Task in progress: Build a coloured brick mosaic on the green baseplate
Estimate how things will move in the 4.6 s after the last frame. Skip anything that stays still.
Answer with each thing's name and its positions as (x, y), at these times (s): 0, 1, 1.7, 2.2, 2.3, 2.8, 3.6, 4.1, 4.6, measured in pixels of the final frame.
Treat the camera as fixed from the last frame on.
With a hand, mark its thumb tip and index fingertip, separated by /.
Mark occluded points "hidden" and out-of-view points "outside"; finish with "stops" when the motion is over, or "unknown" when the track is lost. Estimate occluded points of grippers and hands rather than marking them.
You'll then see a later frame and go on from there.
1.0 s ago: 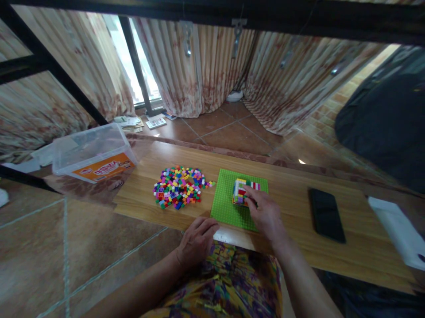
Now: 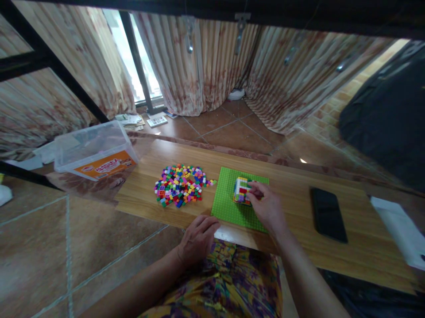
small yellow brick: (211, 182) (211, 182) (225, 196) (237, 208) (238, 208) (242, 215) (246, 196) stops
left hand: (215, 232)/(223, 227) (211, 195)/(215, 188) (217, 192)/(219, 190) (240, 209)/(249, 208) (240, 210)/(252, 208) (243, 216)/(243, 214) (226, 208)/(229, 206) stops
right hand: (249, 192)/(246, 186) (248, 191)/(246, 185) (265, 191)/(262, 188) (244, 209)/(240, 204) (244, 210)/(240, 205) (244, 219)/(242, 218) (251, 199)/(249, 196) (248, 198)/(248, 196) (247, 197)/(246, 196)

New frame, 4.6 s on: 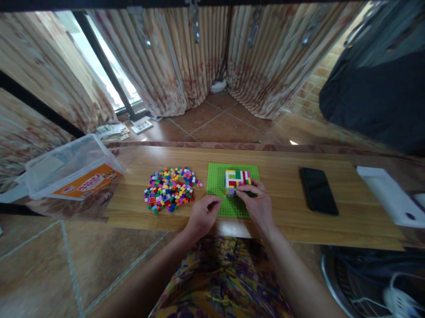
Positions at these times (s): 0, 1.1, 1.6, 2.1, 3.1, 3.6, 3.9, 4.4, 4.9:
small yellow brick: hidden (217, 205) (219, 208) (222, 209) (235, 193) (234, 193) (235, 193) hidden hidden
small blue-purple brick: hidden hidden hidden hidden hidden hidden hidden (175, 207) (219, 215)
left hand: (219, 205)/(223, 204) (219, 209)/(221, 199) (218, 209)/(219, 198) (217, 209)/(219, 198) (167, 215)/(169, 208) (172, 213)/(174, 207) (172, 210)/(174, 207) (172, 208)/(175, 206) (215, 217)/(220, 217)
right hand: (237, 190)/(237, 189) (221, 209)/(216, 206) (221, 210)/(219, 210) (224, 210)/(221, 209) (237, 193)/(236, 195) (235, 193)/(235, 196) (238, 197)/(236, 196) (233, 203)/(229, 203) (221, 216)/(217, 212)

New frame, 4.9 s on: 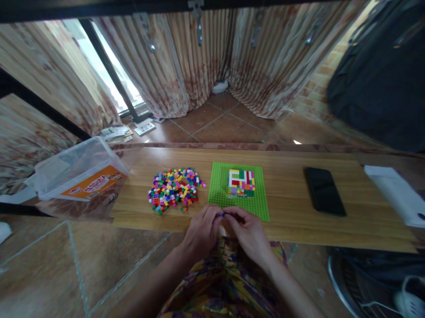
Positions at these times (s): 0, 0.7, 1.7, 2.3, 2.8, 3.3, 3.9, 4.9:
small blue-purple brick: (223, 215) (242, 191) hidden hidden hidden hidden hidden hidden
small orange brick: hidden hidden hidden hidden hidden hidden (185, 206) (230, 214)
left hand: (219, 217)/(225, 217) (231, 207)/(239, 190) (233, 208)/(237, 186) (235, 189)/(241, 178) (233, 192)/(235, 187) (233, 193)/(236, 187) (182, 212)/(186, 211) (227, 219)/(233, 219)
right hand: (226, 216)/(221, 213) (247, 193)/(244, 191) (260, 184)/(256, 178) (261, 187)/(260, 180) (255, 202)/(260, 191) (251, 206)/(260, 195) (255, 209)/(261, 197) (234, 220)/(226, 215)

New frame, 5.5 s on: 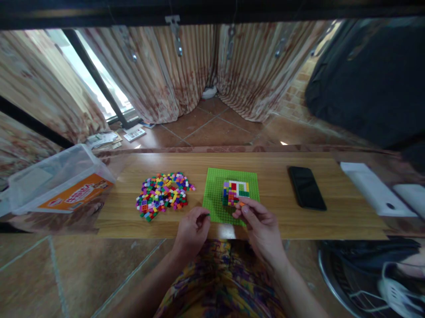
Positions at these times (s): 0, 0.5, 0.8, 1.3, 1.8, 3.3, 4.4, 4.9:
small orange brick: (241, 204) (246, 201) (241, 197) (231, 195) (226, 192) (228, 193) (231, 198) (231, 198)
left hand: (208, 217)/(211, 217) (206, 217)/(210, 216) (206, 217)/(209, 217) (205, 217)/(210, 217) (205, 217)/(209, 216) (206, 217)/(211, 216) (228, 197)/(231, 199) (224, 197)/(230, 192)
right hand: (244, 207)/(241, 199) (248, 202)/(243, 196) (245, 200)/(237, 195) (232, 195)/(227, 194) (229, 192)/(225, 192) (230, 190)/(227, 188) (255, 199)/(252, 197) (255, 201)/(250, 199)

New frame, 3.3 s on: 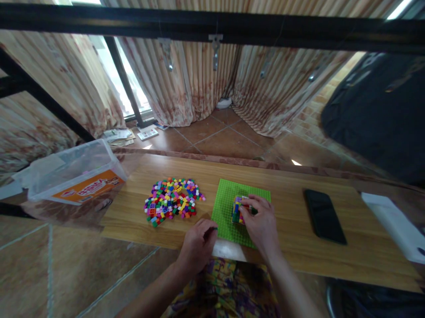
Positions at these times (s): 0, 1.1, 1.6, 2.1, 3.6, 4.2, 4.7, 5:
small dark green brick: hidden hidden hidden hidden (155, 225) (167, 220) (188, 223) (203, 225)
small red brick: hidden hidden hidden hidden hidden hidden (186, 218) (207, 222)
left hand: (214, 231)/(220, 231) (240, 213)/(242, 215) (236, 213)/(243, 208) (241, 207)/(239, 204) (156, 230)/(155, 222) (168, 224)/(168, 214) (183, 220)/(184, 212) (203, 230)/(206, 219)
right hand: (243, 206)/(240, 203) (269, 220)/(264, 217) (268, 222)/(262, 218) (267, 223)/(261, 218) (265, 225)/(262, 221) (265, 224)/(261, 221) (267, 225)/(263, 221) (226, 234)/(223, 224)

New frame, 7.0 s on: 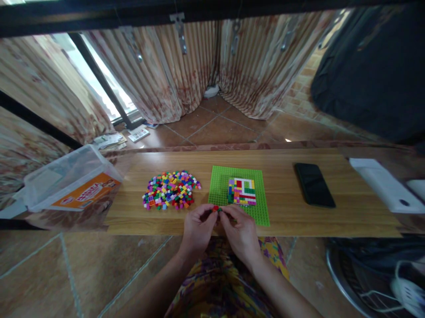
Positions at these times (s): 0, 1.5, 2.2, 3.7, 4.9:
small dark green brick: (220, 209) (233, 196) (232, 197) hidden hidden
small red brick: (215, 208) (208, 208) (209, 208) (229, 207) (230, 196)
left hand: (218, 213)/(221, 211) (211, 211)/(210, 209) (212, 211)/(212, 210) (209, 210)/(209, 206) (207, 212)/(210, 209)
right hand: (222, 213)/(216, 211) (237, 195)/(232, 196) (235, 201)/(232, 196) (232, 209)/(230, 200) (233, 197)/(228, 196)

